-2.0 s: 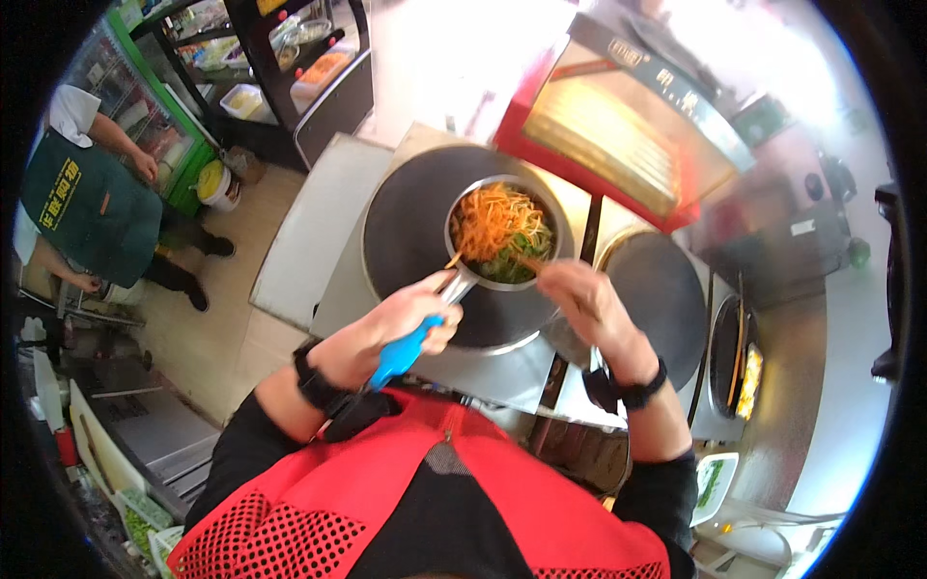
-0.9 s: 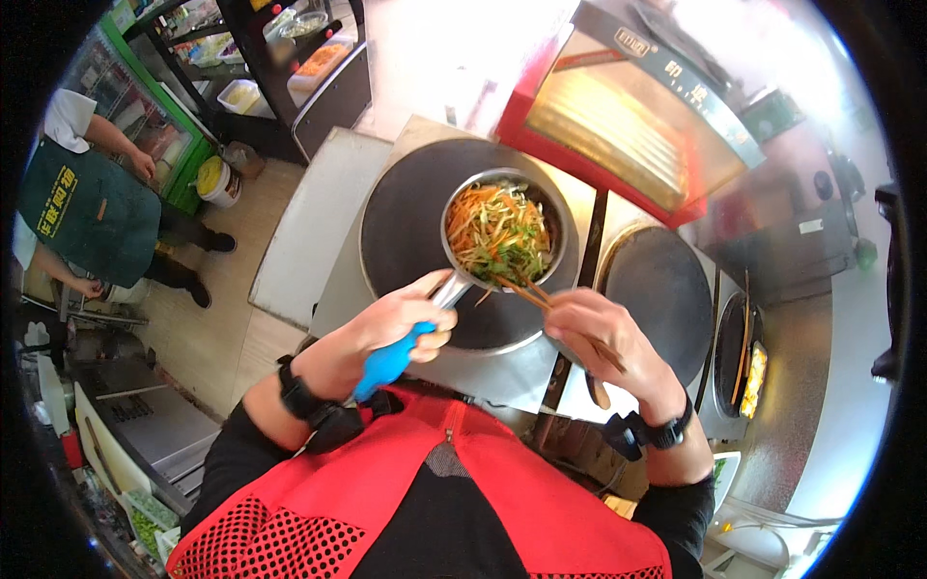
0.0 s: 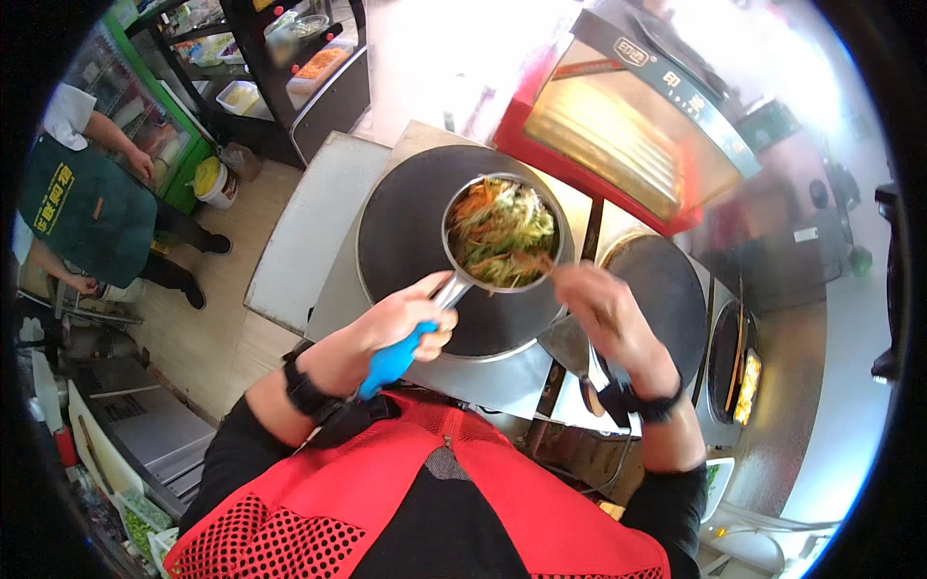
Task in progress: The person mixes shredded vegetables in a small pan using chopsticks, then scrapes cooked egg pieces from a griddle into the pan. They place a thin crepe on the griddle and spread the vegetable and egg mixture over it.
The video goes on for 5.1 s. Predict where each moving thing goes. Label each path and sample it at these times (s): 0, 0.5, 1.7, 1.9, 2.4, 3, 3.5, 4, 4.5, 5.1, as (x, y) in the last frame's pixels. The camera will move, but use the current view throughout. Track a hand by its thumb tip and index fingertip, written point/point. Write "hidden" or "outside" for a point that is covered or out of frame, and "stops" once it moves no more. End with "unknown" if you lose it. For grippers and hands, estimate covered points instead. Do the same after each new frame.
pair of wooden chopsticks: (568, 282) (577, 301) (578, 280) (575, 285) (578, 278) (571, 321) (569, 324) (575, 335) (573, 326) (570, 280)
left hand: (449, 313)/(470, 275) (437, 321)/(459, 279) (444, 315)/(463, 277) (456, 310)/(471, 269) (459, 312)/(478, 273) (428, 331)/(449, 286) (430, 328)/(449, 284) (436, 328)/(455, 285) (433, 324)/(455, 282) (463, 316)/(480, 275)
right hand: (569, 296)/(564, 293) (573, 310)/(569, 309) (563, 287)/(565, 285) (554, 280)/(551, 280) (557, 282)/(553, 280) (558, 326)/(558, 323) (558, 331)/(555, 327) (562, 329)/(559, 325) (557, 331)/(558, 330) (550, 284)/(552, 278)

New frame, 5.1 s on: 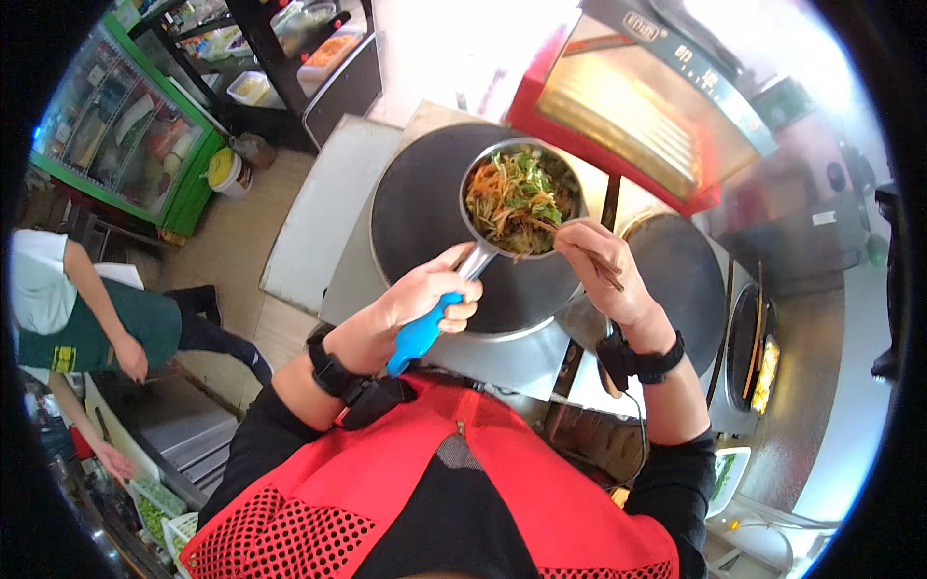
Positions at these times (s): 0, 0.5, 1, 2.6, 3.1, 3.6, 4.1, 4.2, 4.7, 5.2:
small steel pan with blue handle: (520, 200) (498, 210) (499, 205) (506, 205) (502, 210) (505, 204) (501, 208) (522, 202) (518, 203) (513, 199)
pair of wooden chopsticks: (582, 252) (594, 221) (572, 257) (565, 280) (582, 289) (582, 286) (583, 291) (576, 253) (573, 252) (576, 239)
left hand: (474, 291)/(491, 249) (462, 300)/(471, 258) (487, 298)/(487, 255) (459, 304)/(476, 268) (464, 296)/(481, 253) stops
right hand: (562, 256)/(563, 249) (585, 210)/(578, 209) (589, 243)/(571, 249) (572, 288)/(565, 279) (572, 276)/(562, 270) (567, 283)/(558, 272) (573, 284)/(562, 271) (575, 267)/(565, 255) (569, 261)/(558, 251) (573, 256)/(564, 251)

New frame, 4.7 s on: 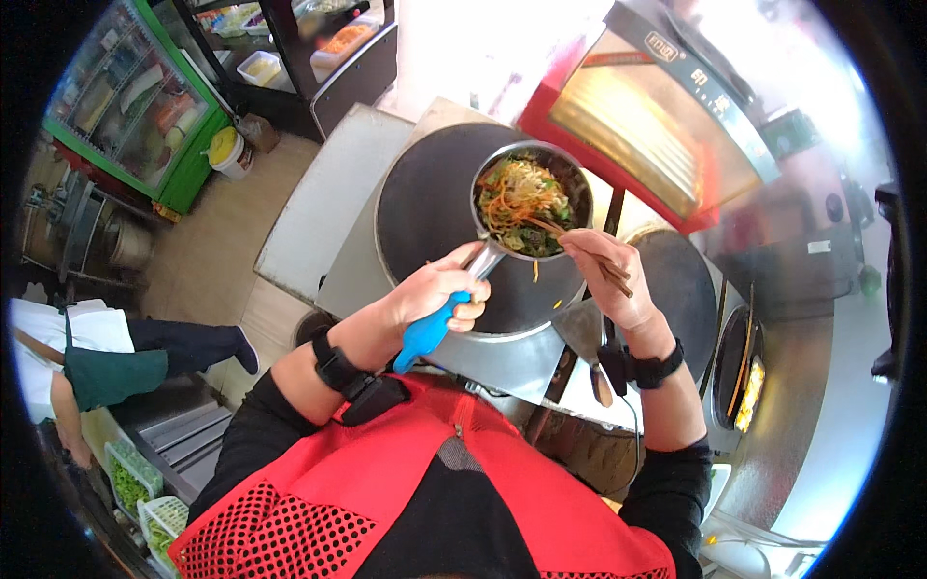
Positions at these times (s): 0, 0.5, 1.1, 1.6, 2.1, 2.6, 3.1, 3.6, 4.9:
small steel pan with blue handle: (530, 203) (526, 198) (511, 208) (513, 215) (502, 205) (496, 208) (506, 211) (507, 216) (511, 229)
pair of wooden chopsticks: (582, 255) (586, 243) (589, 284) (581, 188) (557, 237) (596, 227) (593, 260) (589, 248) (579, 191)
left hand: (472, 295)/(490, 251) (470, 289)/(485, 250) (464, 298)/(479, 255) (469, 299)/(477, 259) (464, 300)/(470, 257) (459, 303)/(468, 258) (477, 295)/(487, 263) (461, 298)/(479, 264) (467, 306)/(480, 273)
right hand: (578, 264)/(568, 253) (582, 259)/(574, 254) (573, 270)/(565, 264) (583, 180)/(572, 188) (543, 234)/(542, 229) (594, 208)/(584, 218) (611, 244)/(593, 248) (581, 226)/(572, 234) (571, 192)/(570, 194)

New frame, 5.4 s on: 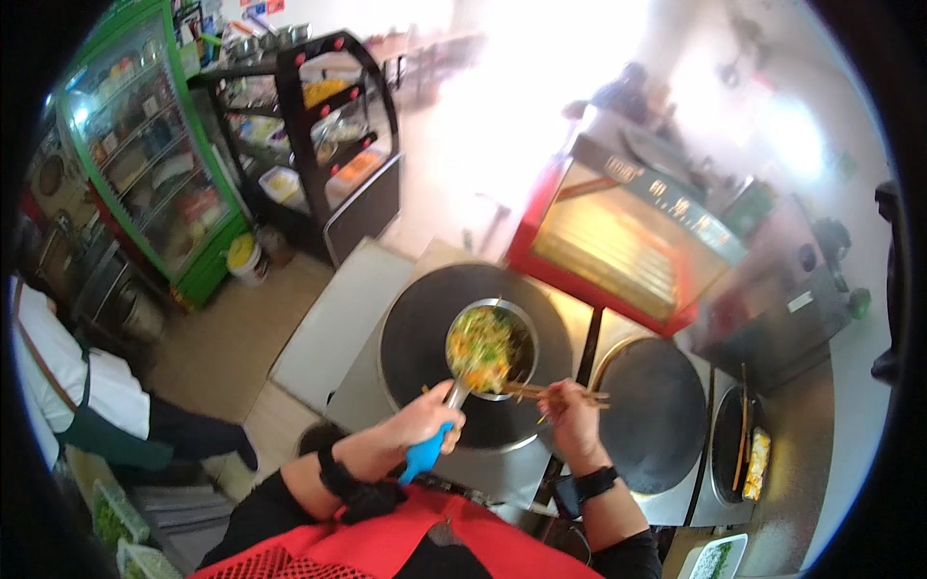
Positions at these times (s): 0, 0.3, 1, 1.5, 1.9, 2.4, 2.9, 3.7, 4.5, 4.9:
small steel pan with blue handle: (491, 349) (493, 341) (496, 352) (505, 352) (485, 354) (488, 353) (491, 341) (505, 335) (506, 336) (495, 336)
pair of wooden chopsticks: (555, 395) (537, 379) (552, 359) (550, 371) (546, 421) (549, 416) (568, 397) (551, 378) (562, 361) (551, 391)
left hand: (459, 421)/(465, 397) (464, 411)/(469, 391) (455, 421)/(473, 394) (452, 420)/(471, 390) (443, 426)/(465, 392) (448, 424)/(466, 394) (454, 418)/(470, 386) (464, 410)/(478, 378) stops
right hand: (570, 378)/(557, 386) (558, 366)/(545, 370) (545, 355)/(537, 366) (539, 369)/(531, 373) (531, 412)/(529, 408) (540, 407)/(532, 403) (554, 386)/(544, 382) (540, 368)/(533, 363) (547, 374)/(541, 367) (539, 383)/(536, 380)

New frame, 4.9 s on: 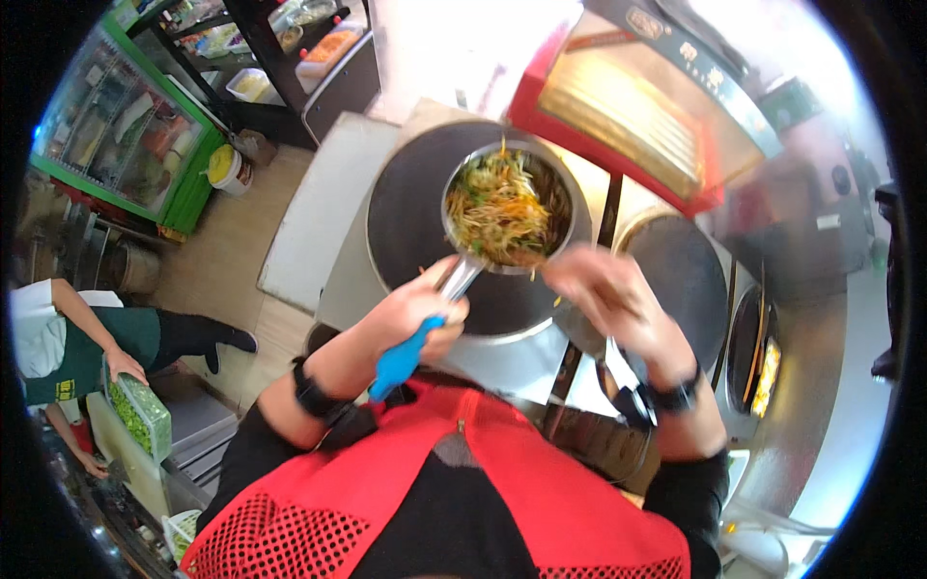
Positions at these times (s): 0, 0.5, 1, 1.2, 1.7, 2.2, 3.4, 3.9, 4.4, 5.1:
small steel pan with blue handle: (508, 208) (517, 212) (520, 215) (518, 237) (495, 211) (500, 216) (497, 220) (503, 221) (492, 223) (507, 217)
pair of wooden chopsticks: (579, 281) (580, 283) (546, 279) (539, 149) (595, 200) (604, 255) (562, 273) (598, 294) (589, 293) (591, 254)
left hand: (467, 304)/(480, 259) (458, 310)/(473, 264) (460, 311)/(474, 264) (461, 322)/(472, 276) (447, 306)/(455, 256) (473, 310)/(484, 271) (461, 310)/(476, 268) (462, 307)/(481, 262) (453, 312)/(469, 267) (462, 306)/(481, 268)
right hand: (565, 270)/(561, 266) (563, 269)/(561, 267) (534, 277)/(544, 275) (513, 153)/(516, 158) (583, 186)/(577, 198) (640, 250)/(623, 251) (564, 275)/(555, 274) (583, 286)/(572, 282) (575, 287)/(565, 281) (593, 277)/(582, 272)

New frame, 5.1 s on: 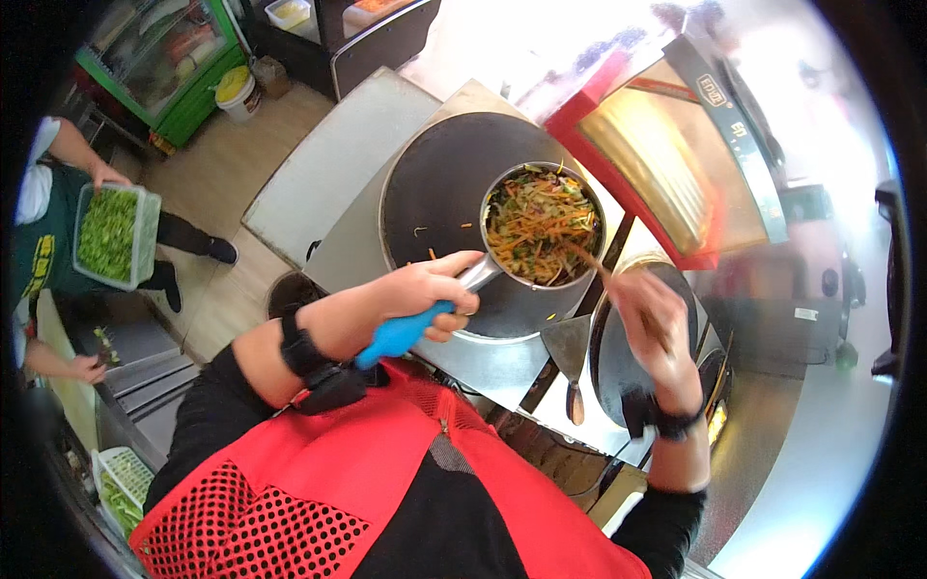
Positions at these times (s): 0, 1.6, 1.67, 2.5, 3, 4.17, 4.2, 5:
small steel pan with blue handle: (542, 226) (563, 221) (563, 218) (547, 220) (522, 235) (538, 223) (529, 219) (527, 231)
pair of wooden chopsticks: (616, 285) (607, 303) (615, 288) (628, 299) (585, 232) (595, 273) (604, 275) (628, 190)
left hand: (479, 303)/(497, 266) (483, 300)/(503, 258) (489, 298)/(509, 257) (480, 296)/(500, 255) (468, 310)/(474, 265) (491, 295)/(507, 259) (475, 295)/(494, 260) (464, 304)/(476, 261)
right hand: (611, 307)/(603, 300) (601, 308)/(595, 298) (602, 299)/(597, 290) (614, 305)/(607, 295) (565, 212)/(559, 211) (607, 244)/(593, 248) (610, 247)/(597, 255) (612, 177)/(604, 184)

